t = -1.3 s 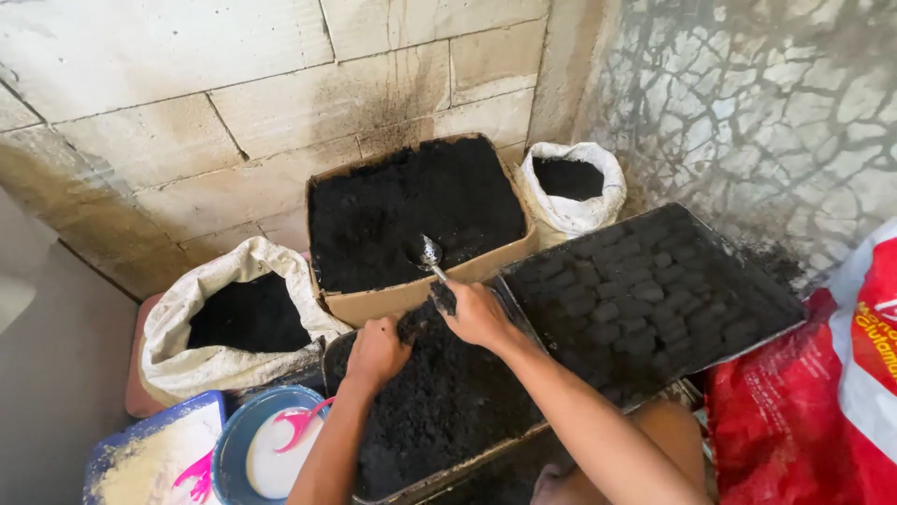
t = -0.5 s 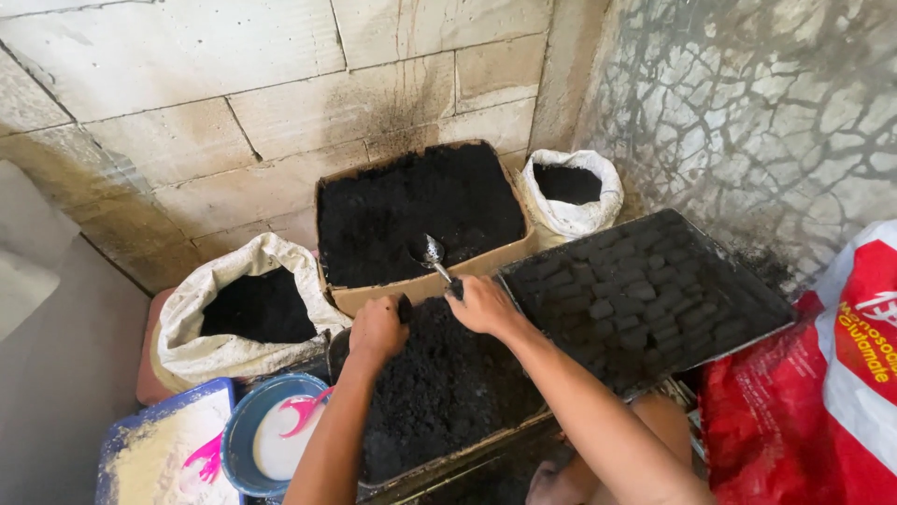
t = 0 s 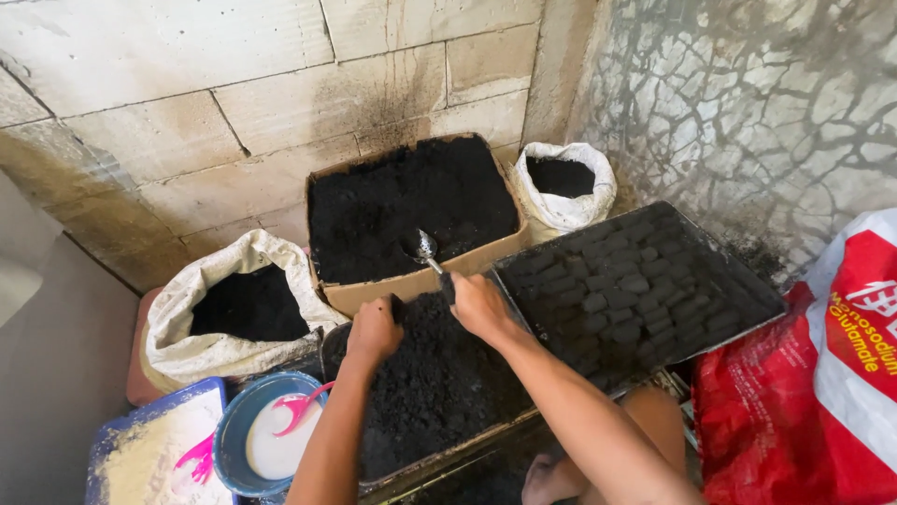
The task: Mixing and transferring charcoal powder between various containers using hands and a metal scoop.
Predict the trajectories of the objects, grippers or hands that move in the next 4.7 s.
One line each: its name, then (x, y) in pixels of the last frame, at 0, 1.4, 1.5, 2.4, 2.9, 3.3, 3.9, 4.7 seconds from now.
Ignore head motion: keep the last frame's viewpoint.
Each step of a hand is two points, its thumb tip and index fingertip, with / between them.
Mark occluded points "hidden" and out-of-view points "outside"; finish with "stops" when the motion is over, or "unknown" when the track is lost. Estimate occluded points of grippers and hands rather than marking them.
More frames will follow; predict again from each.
left hand: (395, 323)/(388, 304) (389, 340)/(386, 311) (394, 337)/(389, 314) (416, 382)/(385, 349) (409, 377)/(387, 352) stops
right hand: (458, 302)/(458, 280) (455, 314)/(455, 289) (454, 317)/(458, 295) (445, 390)/(458, 325) (448, 383)/(453, 327) (439, 353)/(451, 316) (414, 359)/(412, 301) (419, 357)/(412, 309)

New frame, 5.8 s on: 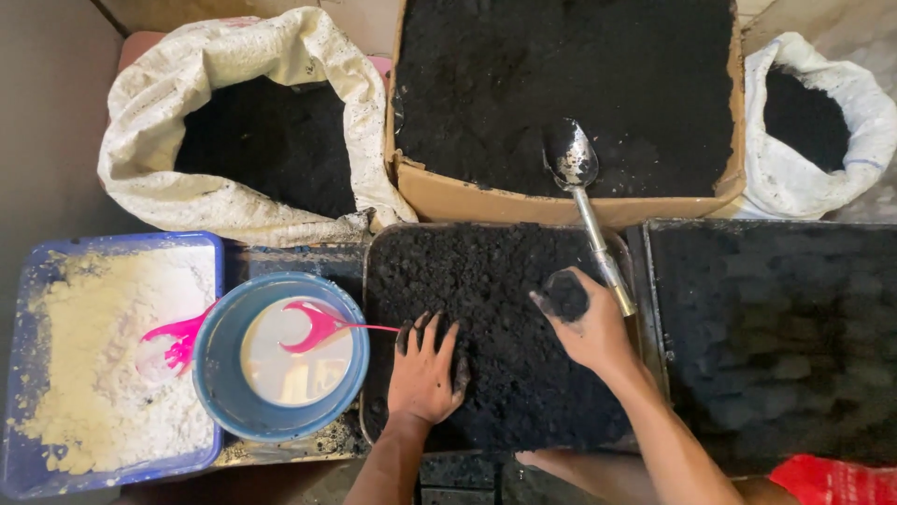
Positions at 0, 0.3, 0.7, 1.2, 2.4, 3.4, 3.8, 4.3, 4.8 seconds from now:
right hand: (541, 303)/(548, 295) (580, 296)/(577, 280) (572, 303)/(569, 276) (568, 312)/(552, 274) (550, 303)/(550, 289) (510, 374)/(508, 324) (545, 335)/(550, 313) (585, 294)/(590, 283) (578, 307)/(579, 284)

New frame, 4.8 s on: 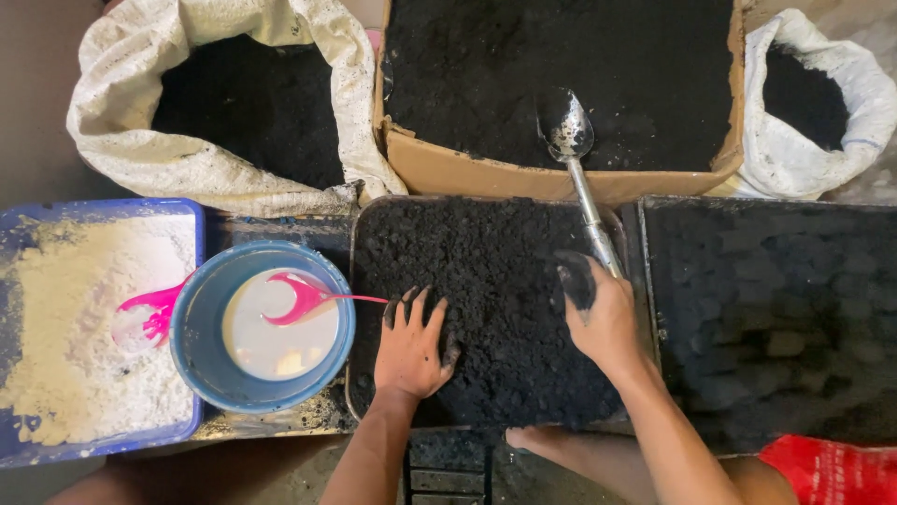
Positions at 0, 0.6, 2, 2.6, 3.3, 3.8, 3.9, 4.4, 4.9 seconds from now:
short shiny metal tube: (605, 254) (605, 254) (605, 254) (605, 254) (605, 254) (588, 274) (586, 274) (583, 281) (553, 299)
left hand: (454, 339)/(445, 302) (456, 341)/(446, 302) (454, 361)/(451, 295) (452, 345)/(432, 297) stops
right hand: (567, 282)/(569, 259) (564, 299)/(561, 281) (516, 366)/(558, 312) (517, 359)/(554, 313) (573, 324)/(608, 306) (578, 327)/(626, 320) (581, 325)/(603, 324) (581, 324)/(605, 314) (581, 341)/(589, 315)

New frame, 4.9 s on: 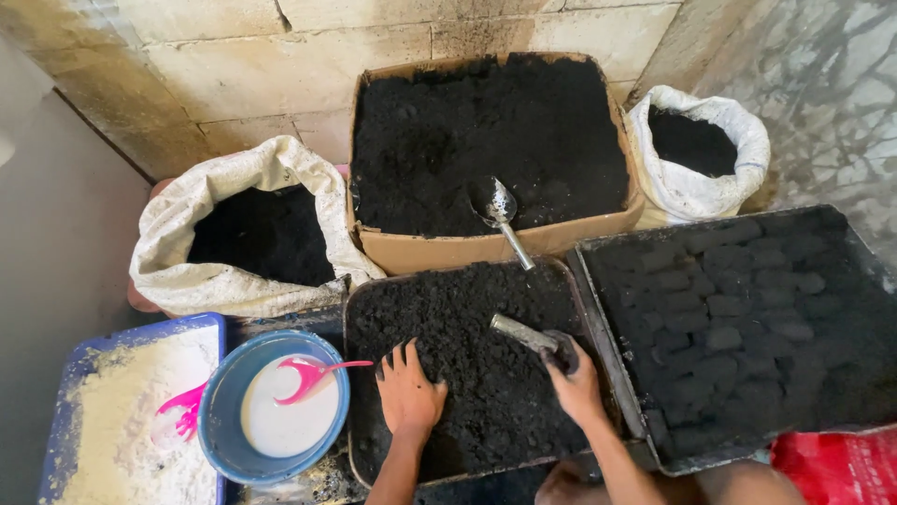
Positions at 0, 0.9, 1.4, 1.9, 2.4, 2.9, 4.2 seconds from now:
short shiny metal tube: (524, 334) (524, 329) (523, 333) (521, 336) (531, 340) (503, 388) (417, 363)
left hand: (438, 382)/(413, 342) (440, 383)/(414, 342) (438, 383)/(412, 342) (424, 382)/(408, 350) (446, 398)/(406, 355) (462, 395)/(474, 364) (418, 395)/(400, 381)
right hand: (545, 359)/(547, 336) (536, 352)/(550, 330) (549, 351)/(551, 338) (547, 355)/(553, 342) (543, 368)/(550, 353) (523, 397)/(517, 371) (470, 397)/(511, 343)

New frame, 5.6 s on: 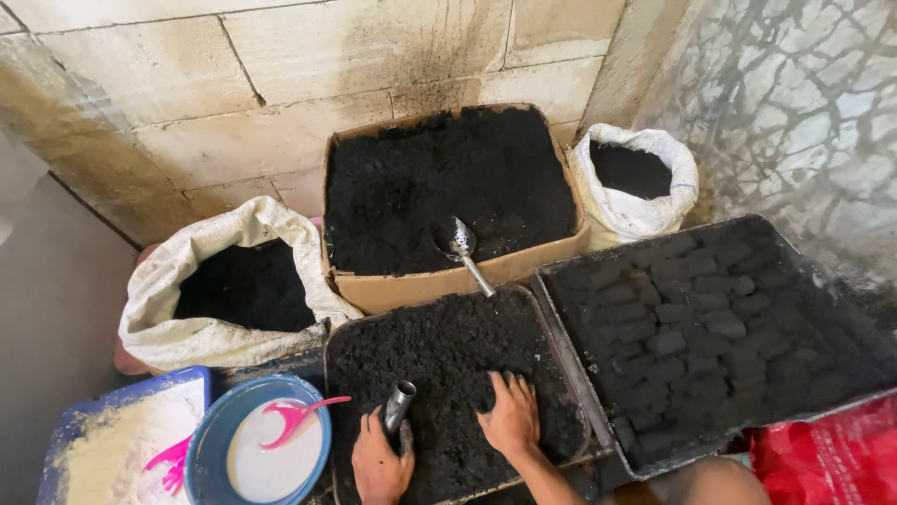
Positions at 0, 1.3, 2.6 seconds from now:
short shiny metal tube: (397, 407) (397, 401) (417, 408)
left hand: (404, 429)/(382, 410) (398, 430)/(379, 405) (436, 427)/(389, 418)

